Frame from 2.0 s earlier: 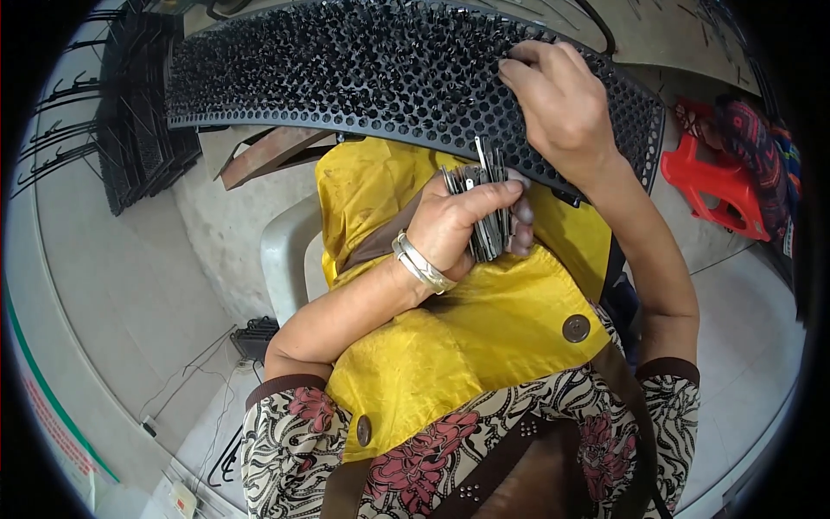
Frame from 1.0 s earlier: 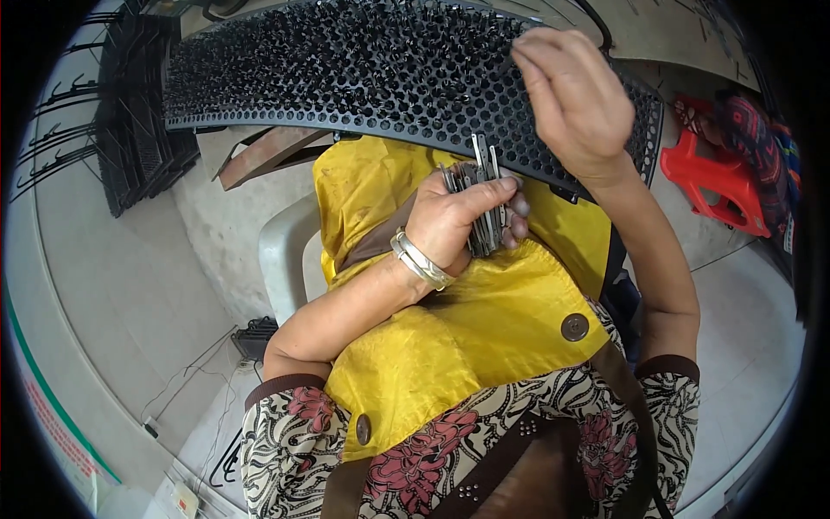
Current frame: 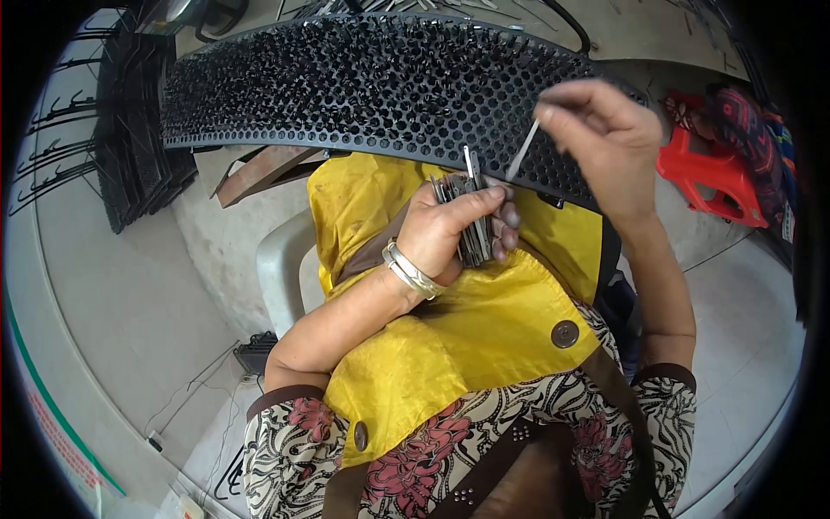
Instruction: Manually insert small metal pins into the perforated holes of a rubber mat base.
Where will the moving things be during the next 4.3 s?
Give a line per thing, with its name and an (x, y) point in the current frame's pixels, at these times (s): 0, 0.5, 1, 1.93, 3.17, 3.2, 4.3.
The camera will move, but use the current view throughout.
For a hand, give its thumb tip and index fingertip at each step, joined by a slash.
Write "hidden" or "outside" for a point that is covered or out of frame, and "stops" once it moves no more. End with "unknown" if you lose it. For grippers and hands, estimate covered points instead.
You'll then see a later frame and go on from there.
flat metal pin: (523, 149) (524, 40) hidden hidden hidden hidden hidden
flat metal pin: (469, 171) (479, 174) (497, 181) (508, 72) hidden hidden hidden
flat metal pin: hidden hidden hidden (509, 199) (498, 71) (498, 73) hidden
flat metal pin: hidden hidden hidden (483, 171) (479, 170) (481, 171) (496, 91)
left hand: (498, 189)/(505, 200) (505, 198)/(509, 206) (516, 205)/(520, 213) (504, 199)/(508, 193) stops
right hand: (548, 111)/(548, 97) (535, 49)/(534, 38) (503, 169)/(500, 151) (521, 79)/(520, 65) (510, 73)/(513, 65) (509, 78)/(513, 69) (509, 98)/(511, 87)

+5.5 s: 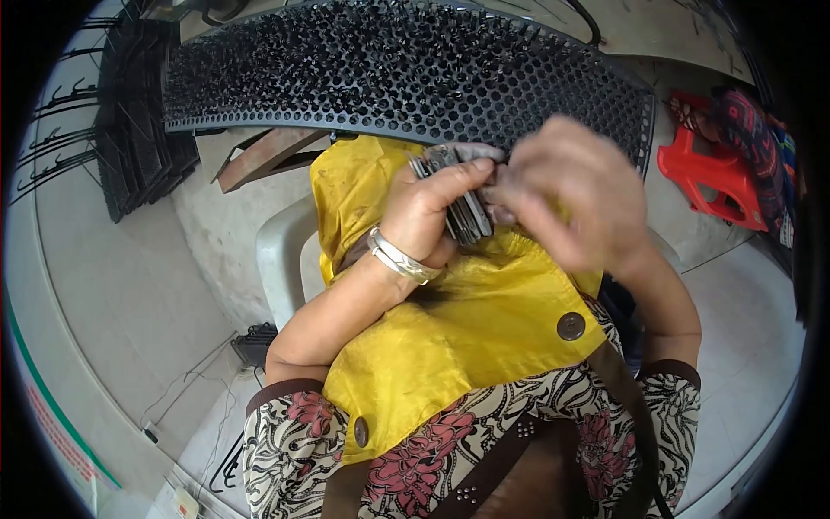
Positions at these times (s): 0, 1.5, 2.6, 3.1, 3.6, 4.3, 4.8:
bundle of metal pins: (454, 196) (432, 239) (430, 215) (431, 216) (433, 217) (431, 219) (434, 228)
few flat metal pins: hidden (448, 217) (529, 76) (511, 75) (495, 56) (507, 67) hidden
left hand: (484, 162)/(498, 157) (463, 245)/(483, 241) (457, 210)/(471, 207) (457, 213)/(471, 210) (457, 212)/(474, 212) (457, 216)/(478, 211) (461, 233)/(484, 218)
right hand: (517, 187)/(533, 181) (463, 218)/(458, 200) (561, 64)/(554, 53) (535, 65)/(533, 56) (495, 58)/(500, 42) (519, 66)/(523, 58) (462, 196)/(463, 183)

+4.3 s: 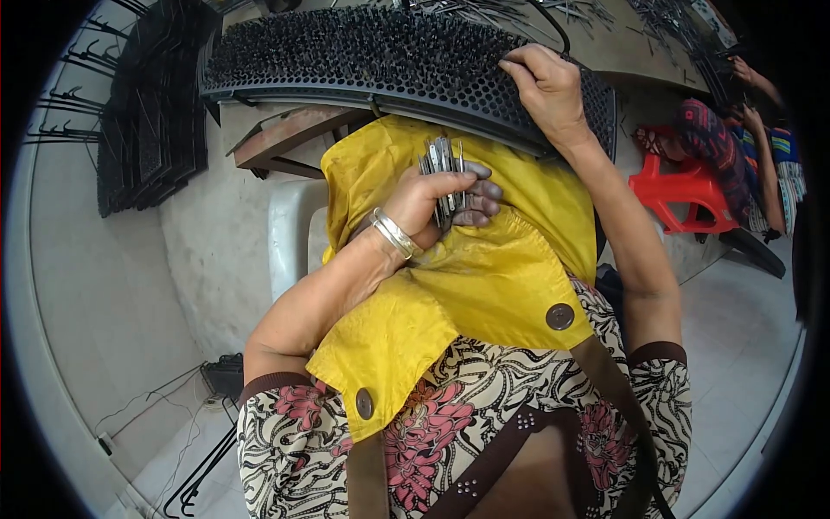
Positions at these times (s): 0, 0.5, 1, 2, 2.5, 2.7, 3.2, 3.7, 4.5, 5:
bundle of metal pins: (444, 180) (448, 185) (442, 184) (438, 181) (440, 187) (441, 184) (437, 179) (445, 212) (405, 172) (411, 170)
few flat metal pins: hidden hidden (481, 180) (512, 75) (490, 70) (488, 66) hidden hidden hidden hidden
left hand: (468, 173)/(484, 174) (473, 183)/(490, 177) (472, 177)/(485, 176) (462, 171)/(475, 173) (464, 176)/(474, 177) (464, 175)/(474, 176) (461, 171)/(473, 168) (457, 190)/(469, 173) (412, 137)/(418, 141) (421, 136)/(429, 140)
right hand: (510, 63)/(513, 57) (474, 148)/(474, 141) (484, 160)/(479, 155) (531, 66)/(531, 59) (496, 71)/(497, 61) (493, 68)/(494, 57) (478, 81)/(485, 78) (420, 173)/(423, 164) (429, 209)/(435, 202) (418, 242)/(433, 229)

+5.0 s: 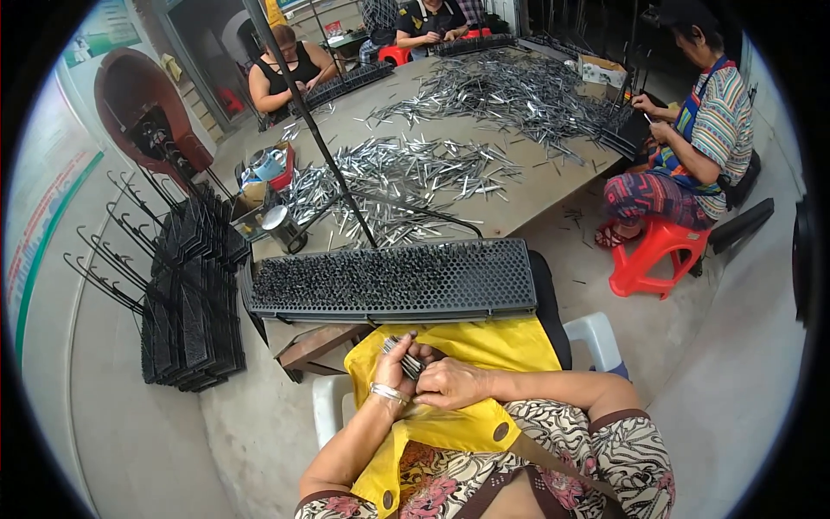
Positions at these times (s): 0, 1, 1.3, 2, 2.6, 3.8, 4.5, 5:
flat metal pin: hidden hidden hidden (433, 340) (439, 342) (429, 276) hidden hidden
flat metal pin: hidden hidden hidden hidden hidden (426, 335) (435, 291) (423, 291)
left hand: (407, 335)/(414, 336) (430, 352)/(438, 350) (425, 341)/(433, 340) (441, 352)/(446, 353) (433, 347)/(441, 350) (426, 341)/(431, 345) (429, 341)/(437, 342) (433, 342)/(442, 343)
right hand: (419, 405)/(429, 395) (425, 399)/(434, 395) (445, 328)/(446, 328) (441, 338)/(438, 333) (443, 334)/(442, 331) (434, 274)/(432, 269) (441, 279)/(442, 272) (430, 292)/(425, 285)

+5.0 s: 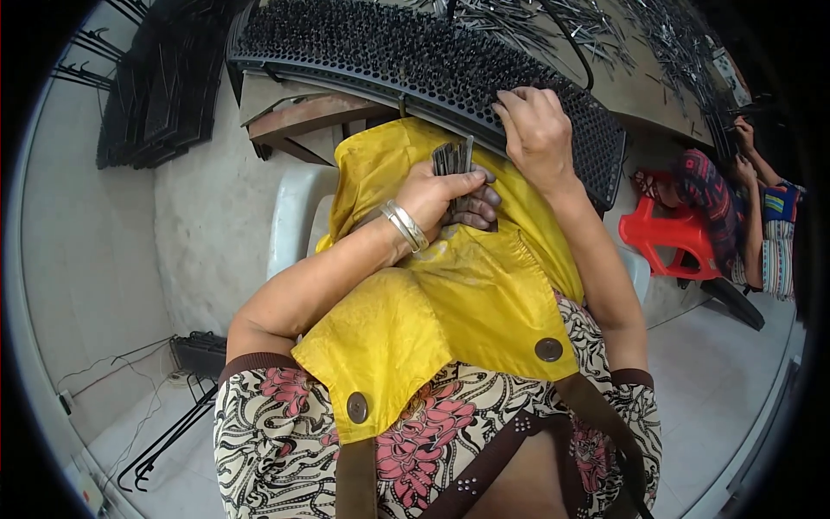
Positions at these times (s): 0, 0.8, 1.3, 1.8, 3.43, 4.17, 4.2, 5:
bundle of metal pins: (450, 175) (442, 183) (445, 183) (446, 184) (453, 193) stops
flat metal pin: (468, 156) (481, 166) (515, 123) (490, 101) hidden hidden hidden hidden
flat metal pin: hidden hidden hidden hidden (491, 177) (502, 105) (502, 108) hidden
flat metal pin: hidden hidden hidden hidden hidden (474, 181) (473, 181) (513, 98)
left hand: (478, 173)/(485, 179) (472, 171)/(481, 179) (465, 171)/(473, 180) (472, 174)/(476, 182) (486, 187)/(495, 191) stops
right hand: (504, 108)/(505, 96) (488, 158)/(489, 142) (529, 112)/(534, 101) (496, 106)/(497, 95) (497, 167)/(496, 161) (513, 114)/(513, 105) (512, 118)/(512, 108) (521, 103)/(524, 98)

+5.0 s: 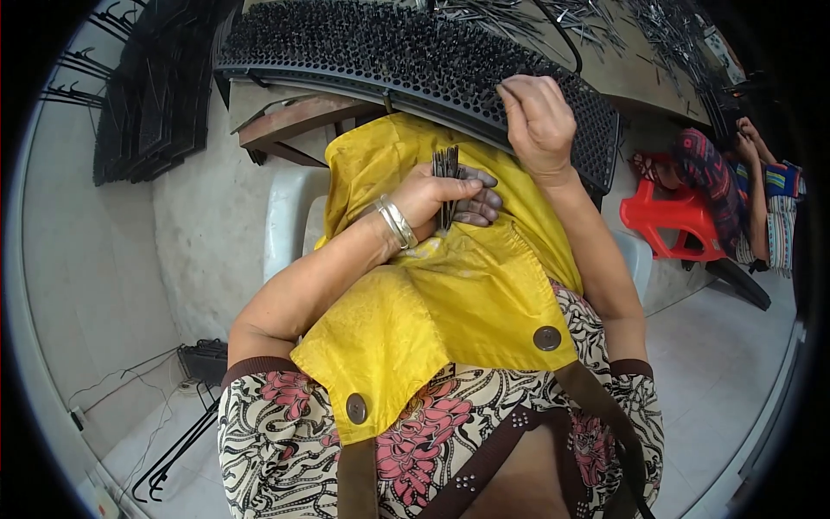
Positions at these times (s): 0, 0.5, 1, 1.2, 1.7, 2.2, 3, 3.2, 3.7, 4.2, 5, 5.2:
few flat metal pins: hidden (458, 168) (492, 160) (500, 150) (482, 179) (486, 171) (594, 88) (592, 82) (587, 80) stops
left hand: (478, 182)/(490, 182) (479, 192)/(494, 182) (475, 178)/(485, 176) (473, 180)/(481, 176) (469, 176)/(476, 157) (456, 181)/(460, 171) (455, 174)/(464, 170) stops
right hand: (508, 89)/(510, 85) (464, 165)/(462, 154) (503, 146)/(499, 139) (515, 133)/(512, 124) (483, 163)/(481, 151) (500, 157)/(500, 148) (606, 79)/(603, 76) (600, 72)/(598, 69) (591, 76)/(592, 70) (587, 75)/(585, 71) stops

